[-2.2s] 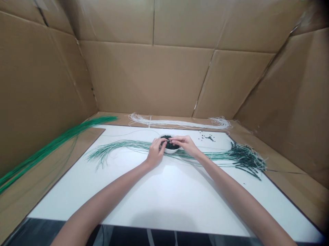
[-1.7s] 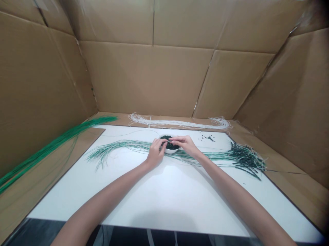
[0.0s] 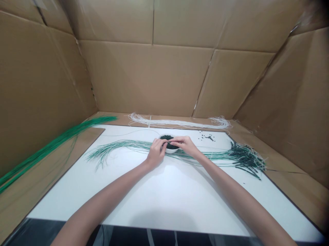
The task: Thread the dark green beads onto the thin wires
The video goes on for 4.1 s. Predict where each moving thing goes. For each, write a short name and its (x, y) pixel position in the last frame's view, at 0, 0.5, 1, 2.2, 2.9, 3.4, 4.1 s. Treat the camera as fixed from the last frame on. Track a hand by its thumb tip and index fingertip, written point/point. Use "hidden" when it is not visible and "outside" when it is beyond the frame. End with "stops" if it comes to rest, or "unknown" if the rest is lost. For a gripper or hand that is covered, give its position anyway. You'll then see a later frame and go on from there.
thin green wire: (155, 131) (155, 131) (155, 131) (153, 130) (153, 131) (153, 131) (149, 128)
left hand: (167, 145)/(169, 143) (166, 144)/(169, 143) (167, 145)/(169, 143) (168, 143)/(169, 138) (167, 139)/(169, 139) (171, 143)/(174, 138) (160, 139)/(161, 140)
right hand: (172, 144)/(169, 142) (172, 144)/(168, 142) (172, 144)/(168, 142) (173, 141)/(171, 142) (174, 139)/(172, 140) (173, 139)/(171, 141) (176, 137)/(174, 139)

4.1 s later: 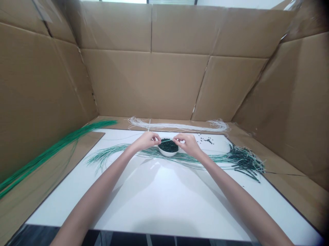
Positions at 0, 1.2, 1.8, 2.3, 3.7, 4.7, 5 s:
thin green wire: (148, 132) (154, 135) stops
left hand: (160, 143)/(160, 143) (163, 145)/(165, 146) stops
right hand: (175, 141)/(173, 143) (168, 145)/(165, 146) (170, 146)/(168, 144) (171, 146)/(168, 144) (170, 144)/(167, 144) (169, 145)/(167, 145) (169, 145)/(168, 142)

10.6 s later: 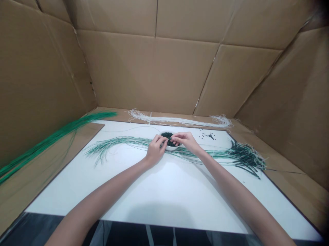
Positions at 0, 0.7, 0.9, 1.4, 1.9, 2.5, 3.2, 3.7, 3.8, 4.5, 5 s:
right hand: (173, 139)/(171, 139) (173, 139)/(172, 139) (173, 139)/(170, 139) (172, 141)/(170, 140) (173, 140)/(170, 140) (173, 142)/(171, 143) (173, 143)/(171, 146) (171, 143)/(169, 145) (170, 140)/(168, 141) (172, 139)/(169, 137) (172, 139)/(169, 137)

